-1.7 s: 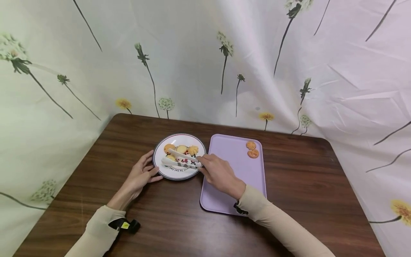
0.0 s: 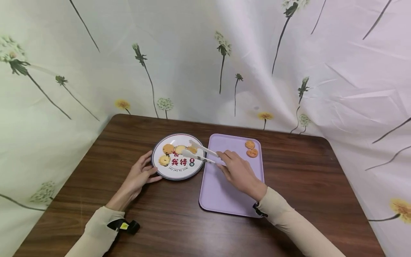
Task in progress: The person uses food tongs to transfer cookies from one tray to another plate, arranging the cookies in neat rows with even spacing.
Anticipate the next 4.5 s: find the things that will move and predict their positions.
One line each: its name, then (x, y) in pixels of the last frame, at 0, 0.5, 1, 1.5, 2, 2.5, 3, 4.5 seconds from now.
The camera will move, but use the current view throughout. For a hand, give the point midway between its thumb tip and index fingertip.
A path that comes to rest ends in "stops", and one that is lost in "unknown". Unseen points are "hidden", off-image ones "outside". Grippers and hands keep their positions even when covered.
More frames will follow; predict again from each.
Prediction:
white food tongs: (204, 153) (232, 154) (258, 154) (262, 155) (264, 161) (259, 162) (255, 161) (241, 154)
round orange-brown cookie: (252, 153) (252, 153) (252, 153) (252, 153) (253, 153) (247, 155) (240, 150) (231, 146)
right hand: (208, 159) (237, 159) (260, 160) (266, 163) (268, 169) (263, 169) (260, 168) (243, 161)

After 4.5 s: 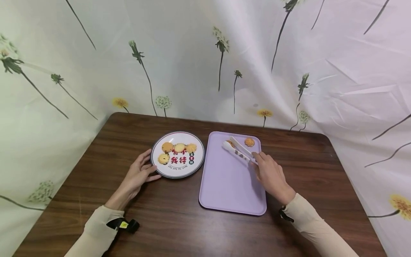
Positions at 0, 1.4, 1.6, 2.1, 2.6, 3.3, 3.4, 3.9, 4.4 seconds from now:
white food tongs: (240, 151) (233, 148) (233, 148) (236, 149) (229, 147) (199, 156) (196, 158) (190, 163) (191, 161)
round orange-brown cookie: (231, 143) (223, 142) (223, 142) (226, 142) (216, 140) (186, 152) (183, 154) (178, 158) (177, 159)
right hand: (243, 158) (236, 155) (236, 156) (240, 156) (232, 155) (204, 162) (201, 163) (196, 166) (196, 163)

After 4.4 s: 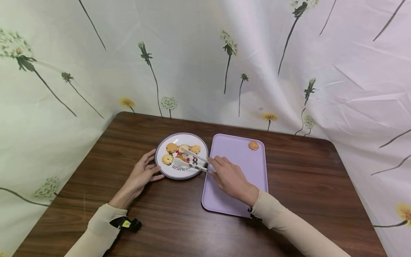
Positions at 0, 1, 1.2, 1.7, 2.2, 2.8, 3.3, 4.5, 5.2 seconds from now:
white food tongs: (195, 162) (254, 148) (260, 150) (265, 152) (265, 152) (258, 152) (250, 153) (215, 160) (211, 165)
round golden-brown cookie: (254, 146) (254, 146) (254, 146) (254, 146) (256, 145) (249, 144) (239, 144) (203, 153) (196, 159)
right hand: (200, 165) (257, 157) (263, 158) (269, 160) (267, 161) (261, 161) (253, 160) (220, 166) (215, 170)

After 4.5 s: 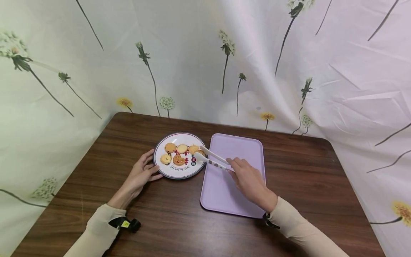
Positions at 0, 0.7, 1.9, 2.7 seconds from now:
white food tongs: (214, 159) (209, 165) (262, 153) (286, 165)
round golden-brown cookie: (201, 153) (194, 159) stops
right hand: (219, 166) (213, 169) (262, 162) (285, 175)

